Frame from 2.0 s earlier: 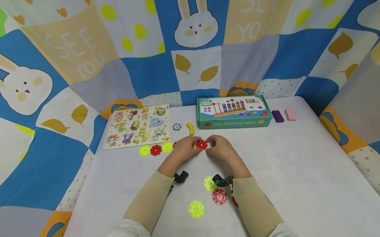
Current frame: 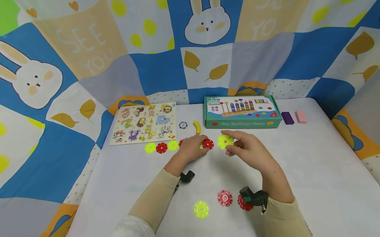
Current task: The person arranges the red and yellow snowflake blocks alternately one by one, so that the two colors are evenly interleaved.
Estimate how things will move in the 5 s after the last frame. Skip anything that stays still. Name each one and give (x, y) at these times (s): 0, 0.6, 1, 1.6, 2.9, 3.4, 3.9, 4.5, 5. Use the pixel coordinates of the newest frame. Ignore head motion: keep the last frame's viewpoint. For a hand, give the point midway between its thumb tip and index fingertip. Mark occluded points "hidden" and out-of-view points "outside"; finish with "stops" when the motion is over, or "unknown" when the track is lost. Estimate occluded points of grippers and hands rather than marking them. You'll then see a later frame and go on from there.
red snowflake block: (225, 198) (225, 198) (225, 198) (225, 198) (225, 198) (224, 198) (223, 197) (231, 166) (232, 140)
left hand: (209, 145) (209, 144) (209, 145) (210, 144) (220, 146) stops
right hand: (225, 140) (224, 141) (223, 145) (223, 145) (227, 152) (223, 200) (223, 202) (230, 167) (234, 138)

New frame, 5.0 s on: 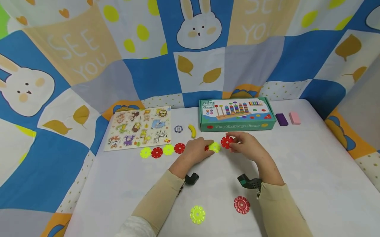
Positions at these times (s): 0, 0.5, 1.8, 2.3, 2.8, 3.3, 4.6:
left hand: (215, 149) (215, 148) (215, 148) (216, 147) (228, 147) stops
right hand: (229, 141) (231, 144) (230, 146) (230, 147) (229, 147) (227, 146) (197, 220)

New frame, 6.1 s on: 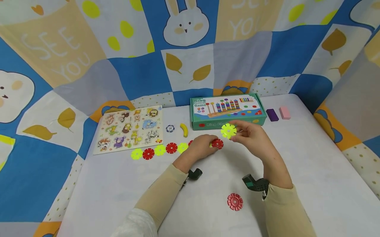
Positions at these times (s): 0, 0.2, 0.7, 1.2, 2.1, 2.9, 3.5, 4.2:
yellow snowflake block: (229, 131) (230, 133) (229, 142) stops
red snowflake block: (235, 201) (235, 201) (235, 201) (235, 201) (235, 201) (235, 203) (244, 150) (244, 139)
left hand: (219, 145) (219, 145) (219, 145) (219, 145) (231, 143) unknown
right hand: (231, 130) (232, 133) (233, 142) (233, 144) (236, 143) (234, 207) (243, 152) (245, 138)

